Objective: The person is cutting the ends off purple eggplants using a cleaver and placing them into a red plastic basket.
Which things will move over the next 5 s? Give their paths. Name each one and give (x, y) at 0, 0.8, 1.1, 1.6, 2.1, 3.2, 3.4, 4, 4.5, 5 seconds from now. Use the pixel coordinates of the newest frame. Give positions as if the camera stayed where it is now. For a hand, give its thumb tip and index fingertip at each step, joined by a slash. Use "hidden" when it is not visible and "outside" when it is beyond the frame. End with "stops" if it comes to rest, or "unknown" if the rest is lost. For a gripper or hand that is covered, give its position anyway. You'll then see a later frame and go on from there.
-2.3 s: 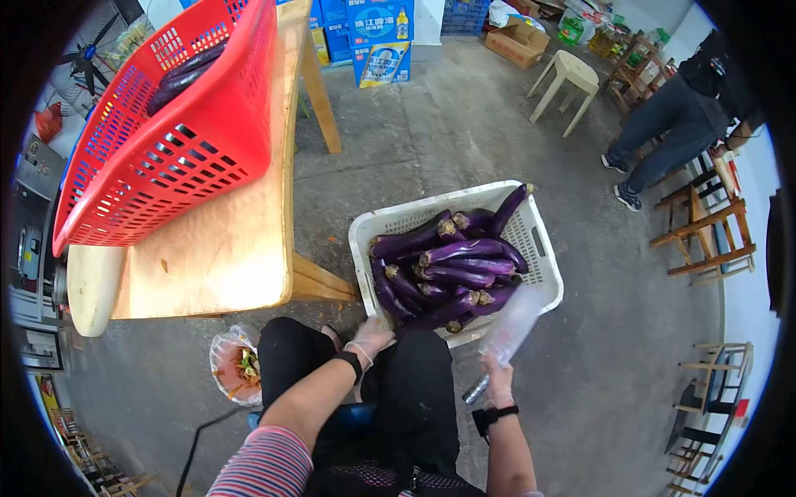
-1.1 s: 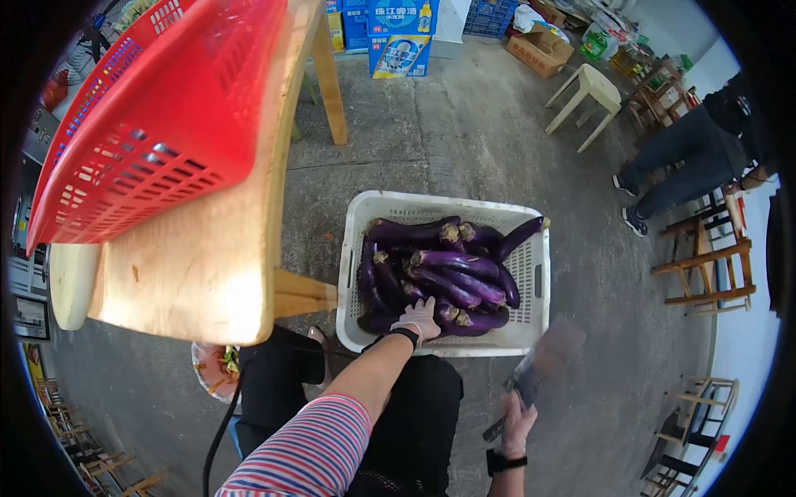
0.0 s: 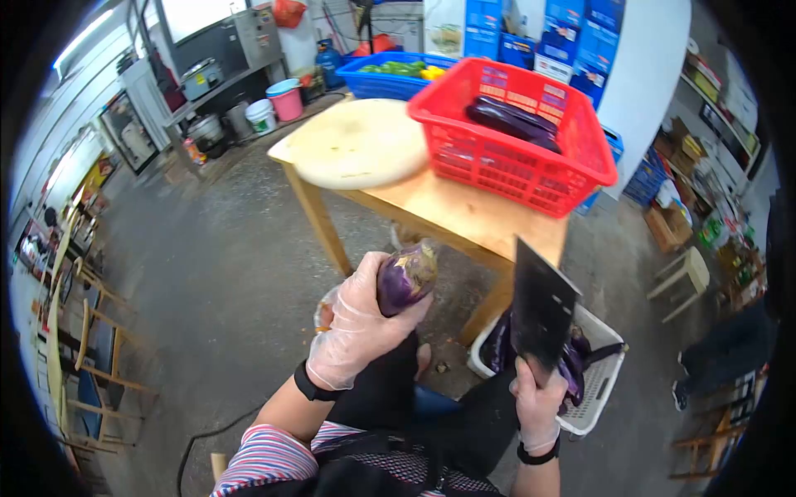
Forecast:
steel cleaver: (541, 311) (287, 302) (296, 285) (289, 251) (280, 264) (275, 314) (273, 303) (282, 283) (292, 273) (291, 265)
thick purple eggplant: (402, 283) (274, 342) (275, 345) (267, 335) (244, 346) (270, 354) (265, 355) (278, 353) (280, 350) (270, 345)
left hand: (423, 296)/(402, 264) (276, 289)/(289, 272) (309, 301)/(303, 274) (292, 294)/(281, 283) (267, 305)/(274, 302) (263, 298)/(277, 292) (271, 303)/(285, 298) (301, 305)/(297, 289) (303, 314)/(293, 298) (290, 304)/(299, 296)
right hand: (518, 362)/(519, 359) (344, 297)/(346, 291) (348, 294)/(355, 292) (328, 282)/(337, 284) (318, 295)/(320, 294) (334, 319)/(338, 314) (330, 316)/(334, 310) (326, 311)/(326, 294) (330, 305)/(324, 294) (327, 306)/(331, 294)

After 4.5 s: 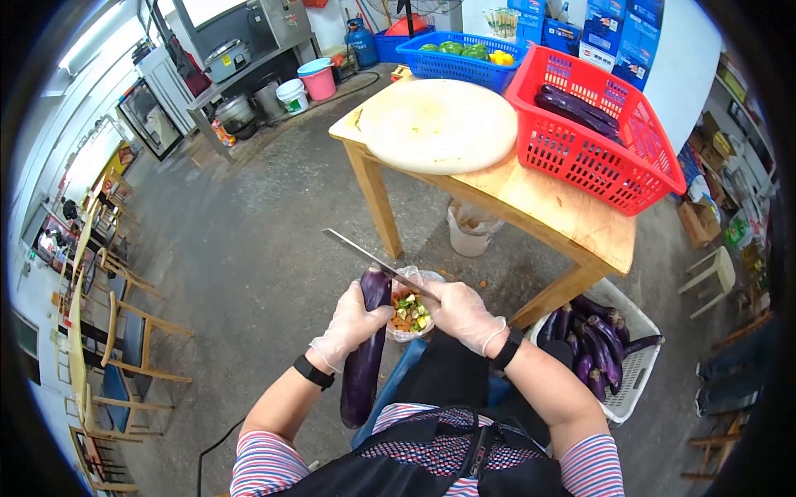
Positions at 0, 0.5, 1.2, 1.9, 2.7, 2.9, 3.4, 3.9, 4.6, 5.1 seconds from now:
steel cleaver: (379, 263) (378, 255) (366, 305) (371, 272) (374, 267) (385, 252) (371, 290) (375, 300) (383, 276) (372, 283)
thick purple eggplant: (366, 348) (367, 347) (367, 351) (368, 352) (370, 356) (364, 356) (367, 358) (363, 365) (356, 361) (353, 357)
left hand: (390, 308)/(373, 289) (388, 301)/(391, 290) (365, 286)/(378, 286) (395, 304)/(390, 293) (398, 307)/(395, 296) (391, 303)/(393, 300) (381, 292)/(392, 298) (384, 295)/(393, 300) (391, 320)/(393, 305) (387, 323)/(391, 305)
right hand: (423, 298)/(415, 286) (420, 299)/(422, 286) (431, 307)/(436, 306) (418, 299)/(419, 293) (421, 294)/(411, 278) (420, 296)/(420, 283) (429, 310)/(433, 304) (437, 308)/(444, 307) (435, 304)/(434, 300) (426, 307)/(427, 304)

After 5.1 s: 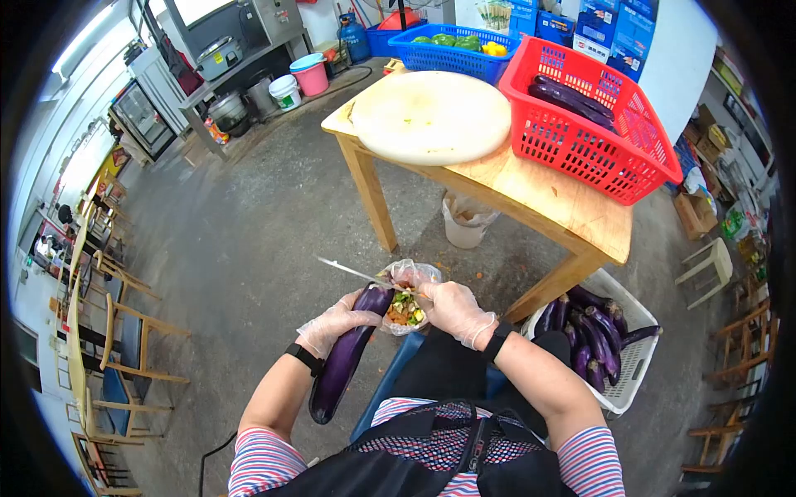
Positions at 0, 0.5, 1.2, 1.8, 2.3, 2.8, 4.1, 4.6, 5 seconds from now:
steel cleaver: (367, 276) (372, 257) (445, 245) (460, 253) (623, 332) (658, 372) (630, 416) (629, 416) (653, 401)
thick purple eggplant: (350, 352) (353, 351) (380, 301) (367, 284) (506, 78) (582, 105) stops
slender purple eggplant: hidden hidden hidden hidden hidden (642, 320) (614, 324) (603, 341) (633, 341)
left hand: (383, 316)/(386, 298) (368, 308)/(379, 302) (390, 310)/(390, 277) (385, 295)/(379, 261) (587, 96)/(625, 61) (664, 119)/(680, 108) (598, 320)/(602, 298) (597, 343)/(594, 330) (648, 339)/(646, 328)
right hand: (422, 299)/(423, 296) (414, 291)/(411, 282) (475, 291)/(479, 293) (475, 315)/(474, 310) (599, 367)/(596, 374) (626, 405)/(621, 408) (608, 428)/(600, 433) (607, 427)/(597, 434) (624, 418)/(614, 425)

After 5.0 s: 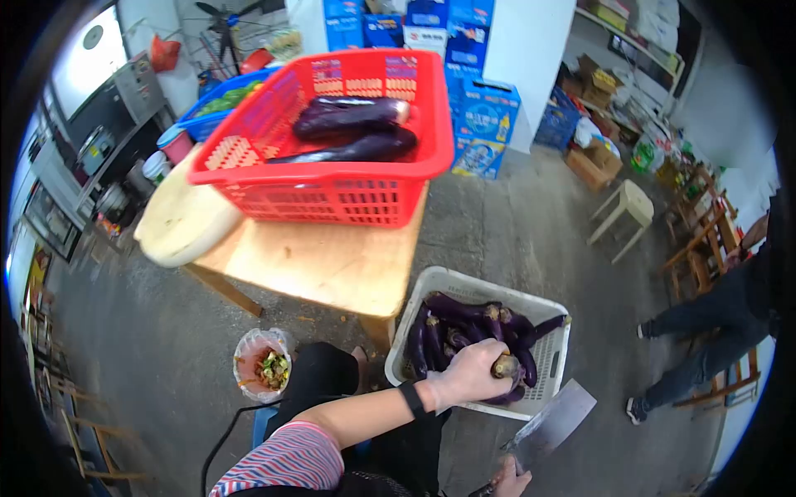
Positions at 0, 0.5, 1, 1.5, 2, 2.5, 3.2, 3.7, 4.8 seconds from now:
steel cleaver: (551, 426) (523, 413) (255, 386) (195, 399) (199, 387) (191, 393) (184, 379) (189, 362) (188, 398)
slender purple eggplant: (491, 370) (198, 454) (184, 421) (213, 438) (195, 438) (181, 452) (183, 448) (181, 442) (203, 439)
left hand: (509, 368)/(503, 353) (144, 405)/(195, 387) (183, 403)/(181, 375) (206, 380)/(212, 371) (201, 387)/(203, 377) (192, 404)/(193, 386) (191, 402)/(189, 394) (191, 403)/(195, 391) (216, 396)/(212, 382)
right hand: (509, 457)/(498, 465) (482, 456)/(480, 461) (286, 445)/(293, 439) (234, 407)/(239, 409) (238, 396)/(242, 397) (232, 407)/(235, 407) (219, 397)/(227, 394) (218, 397)/(225, 391) (228, 398)/(230, 400)

